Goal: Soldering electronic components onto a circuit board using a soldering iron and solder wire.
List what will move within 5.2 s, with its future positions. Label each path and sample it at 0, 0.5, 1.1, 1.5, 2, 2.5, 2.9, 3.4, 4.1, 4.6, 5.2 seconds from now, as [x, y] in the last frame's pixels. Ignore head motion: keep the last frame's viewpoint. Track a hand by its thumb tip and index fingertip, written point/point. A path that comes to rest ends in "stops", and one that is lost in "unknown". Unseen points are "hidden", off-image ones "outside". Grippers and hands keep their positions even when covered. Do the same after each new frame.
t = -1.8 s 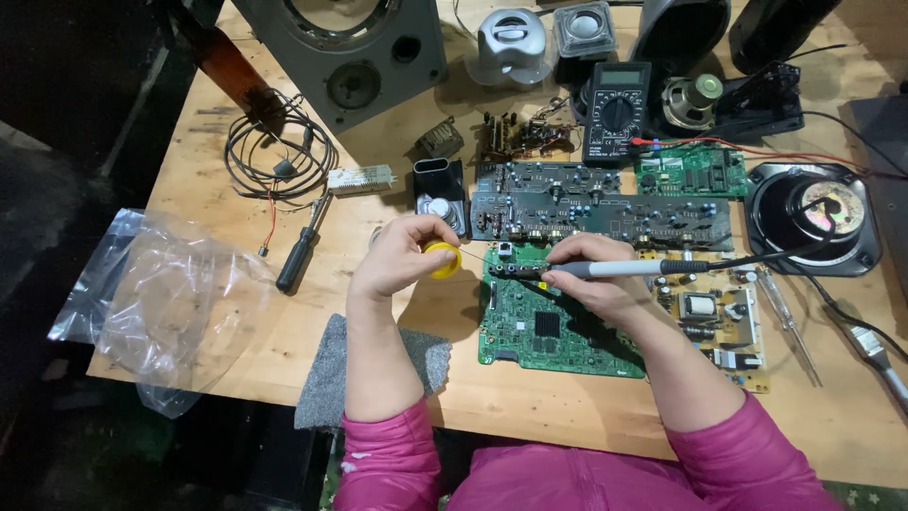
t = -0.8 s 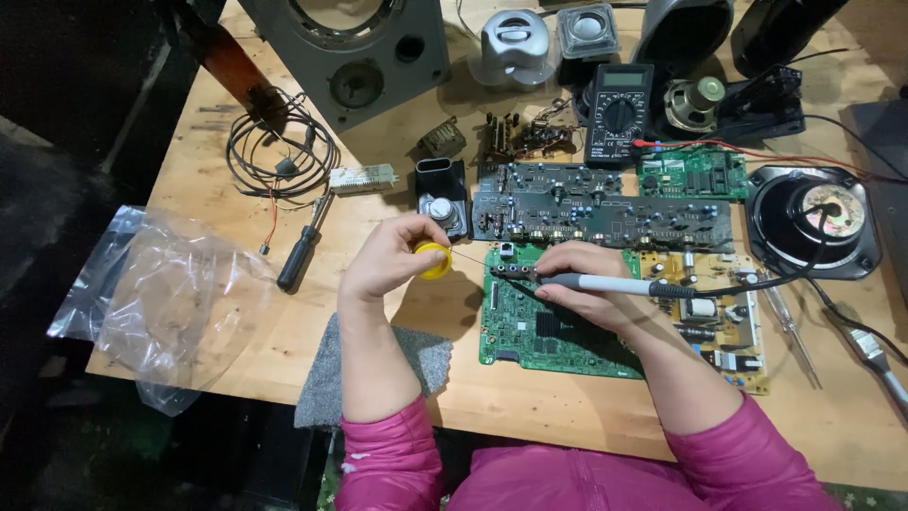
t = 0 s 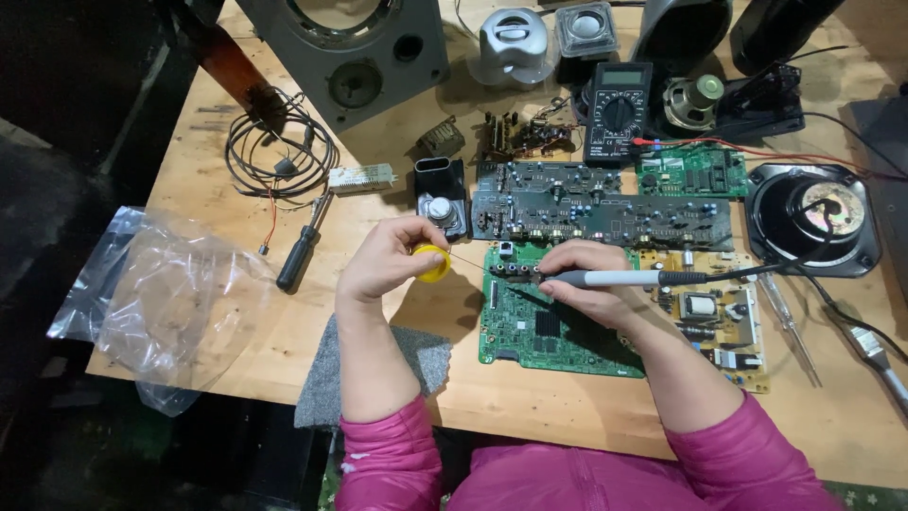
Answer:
left hand: [446, 257]/[449, 241] [443, 266]/[451, 255] [444, 263]/[452, 252] [446, 260]/[454, 249] [444, 260]/[452, 249] [442, 259]/[450, 248] [442, 259]/[450, 248] [441, 260]/[450, 249] [442, 270]/[452, 262] stops
right hand: [541, 282]/[542, 272] [537, 292]/[532, 280] [534, 295]/[529, 283] [535, 292]/[528, 283] [539, 285]/[533, 276] [538, 286]/[533, 277] [538, 288]/[534, 278] [538, 288]/[533, 277] [534, 297]/[529, 287] [535, 299]/[529, 289] [541, 292]/[536, 285]

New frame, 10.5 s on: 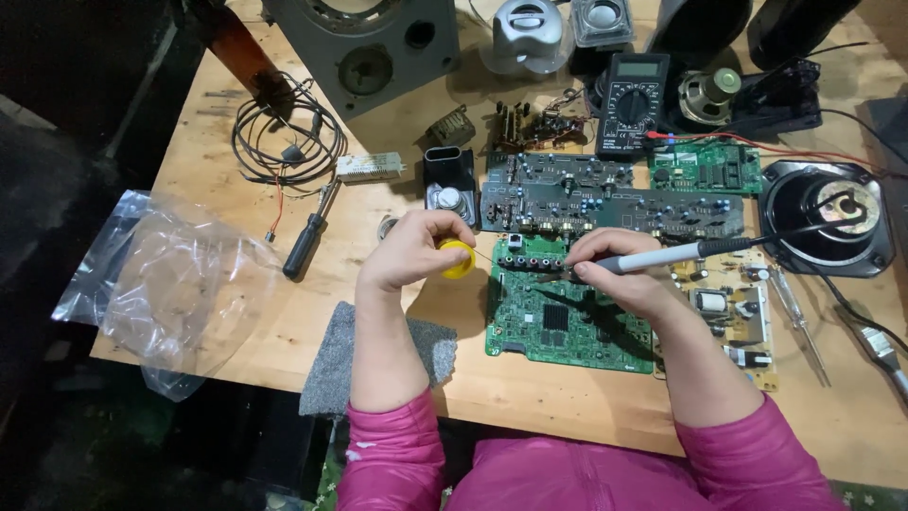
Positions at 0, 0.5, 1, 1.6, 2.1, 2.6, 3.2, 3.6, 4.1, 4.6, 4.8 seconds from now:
grey soldering iron: [641, 260] [612, 272] [607, 272] [628, 265] [626, 265] [631, 263] [628, 262] [634, 262] stops
right hand: [574, 264]/[573, 263] [553, 277]/[551, 272] [550, 279]/[549, 269] [564, 271]/[565, 271] [565, 264]/[564, 268] [569, 265]/[569, 267] [566, 263]/[567, 268] [571, 258]/[572, 263] stops

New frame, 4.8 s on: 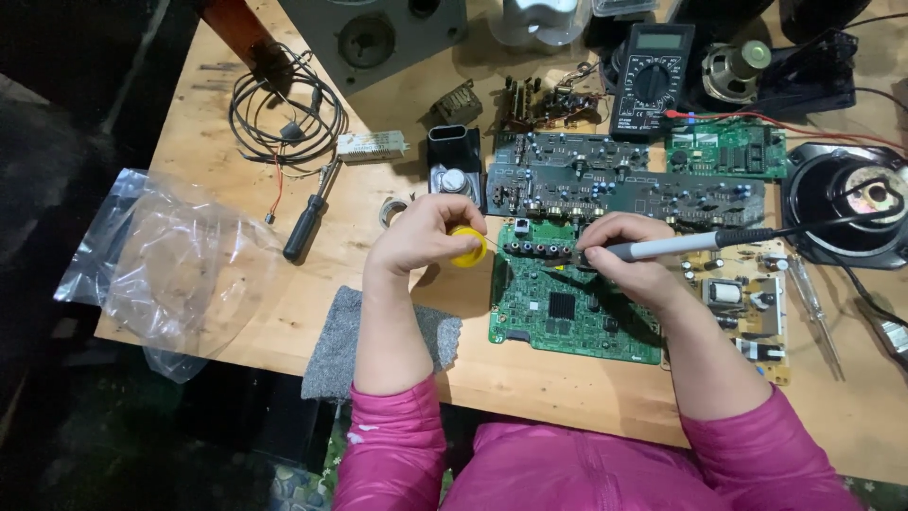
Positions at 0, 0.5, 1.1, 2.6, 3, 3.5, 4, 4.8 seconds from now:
yellow solder wire spool: [467, 247] [470, 246] [462, 250] [466, 252] [469, 252] [465, 250] [464, 248] [427, 298]
grey soldering iron: [650, 248] [643, 250] [639, 253] [644, 249] [645, 250] [642, 249] [646, 250] [620, 294]
left hand: [477, 244]/[488, 234] [480, 242]/[489, 232] [475, 245]/[484, 233] [476, 248]/[485, 240] [478, 248]/[487, 238] [475, 247]/[484, 238] [475, 244]/[484, 234] [442, 291]/[436, 275]
right hand: [584, 245]/[584, 249] [578, 250]/[578, 252] [572, 258]/[572, 261] [578, 257]/[578, 256] [581, 254]/[582, 256] [578, 257]/[580, 258] [580, 255]/[580, 255] [547, 288]/[556, 280]

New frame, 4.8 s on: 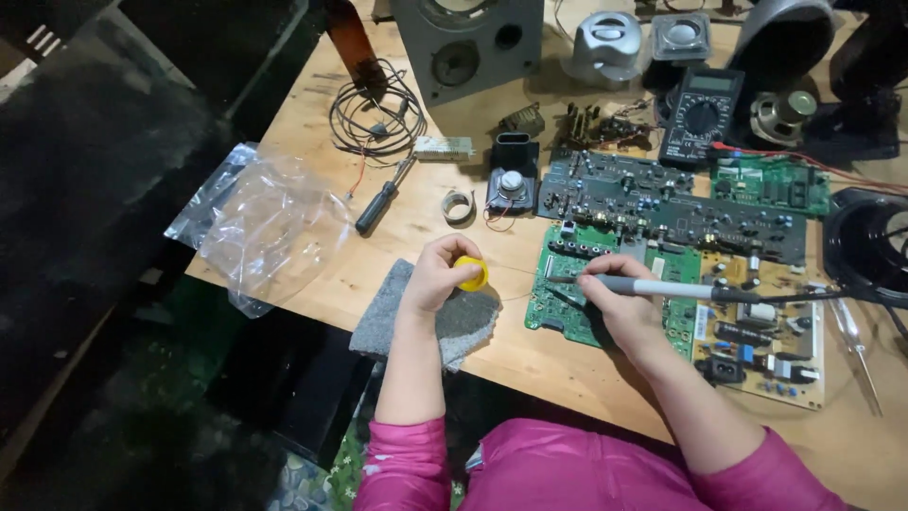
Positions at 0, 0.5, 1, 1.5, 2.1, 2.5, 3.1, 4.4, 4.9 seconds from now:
yellow solder wire spool: [471, 274] [463, 274] [462, 275] [462, 276] [465, 277] [463, 278] [465, 281] [589, 286] [599, 296]
grey soldering iron: [650, 288] [641, 288] [646, 293] [640, 291] [644, 293] [643, 293] [641, 295] [681, 292] [694, 280]
left hand: [485, 270]/[482, 254] [477, 271]/[475, 255] [477, 271]/[473, 256] [475, 274]/[472, 259] [479, 276]/[477, 260] [477, 276]/[476, 263] [474, 280]/[475, 266] [589, 274]/[585, 266] [603, 284]/[598, 276]
right hand: [582, 277]/[591, 270] [574, 279]/[581, 275] [575, 280]/[582, 280] [571, 283]/[578, 280] [577, 277]/[582, 279] [573, 283]/[576, 285] [580, 286]/[581, 290] [614, 295]/[603, 276] [622, 272]/[624, 285]

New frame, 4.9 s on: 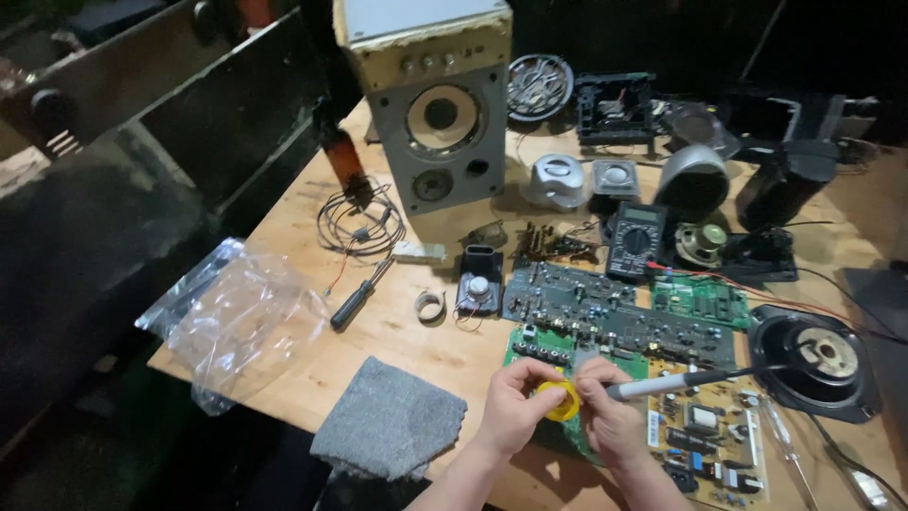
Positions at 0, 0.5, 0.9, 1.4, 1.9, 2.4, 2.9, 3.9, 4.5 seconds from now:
yellow solder wire spool: [559, 400] [487, 418] [430, 405] [435, 374] [453, 362] [445, 361] stops
grey soldering iron: [641, 387] [622, 389] [646, 376] [612, 389] [634, 386] [617, 391] stops
left hand: [563, 389]/[558, 381] [489, 408]/[487, 395] [435, 391]/[433, 383] [435, 360]/[437, 351] [466, 362]/[472, 349] [456, 360]/[464, 347] stops
right hand: [579, 377]/[581, 390] [563, 386]/[570, 404] [624, 356]/[588, 373] [552, 379]/[556, 364] [578, 367]/[585, 377] [557, 376]/[564, 382] [548, 378]/[553, 383] [543, 385]/[549, 392] [548, 383]/[553, 390]

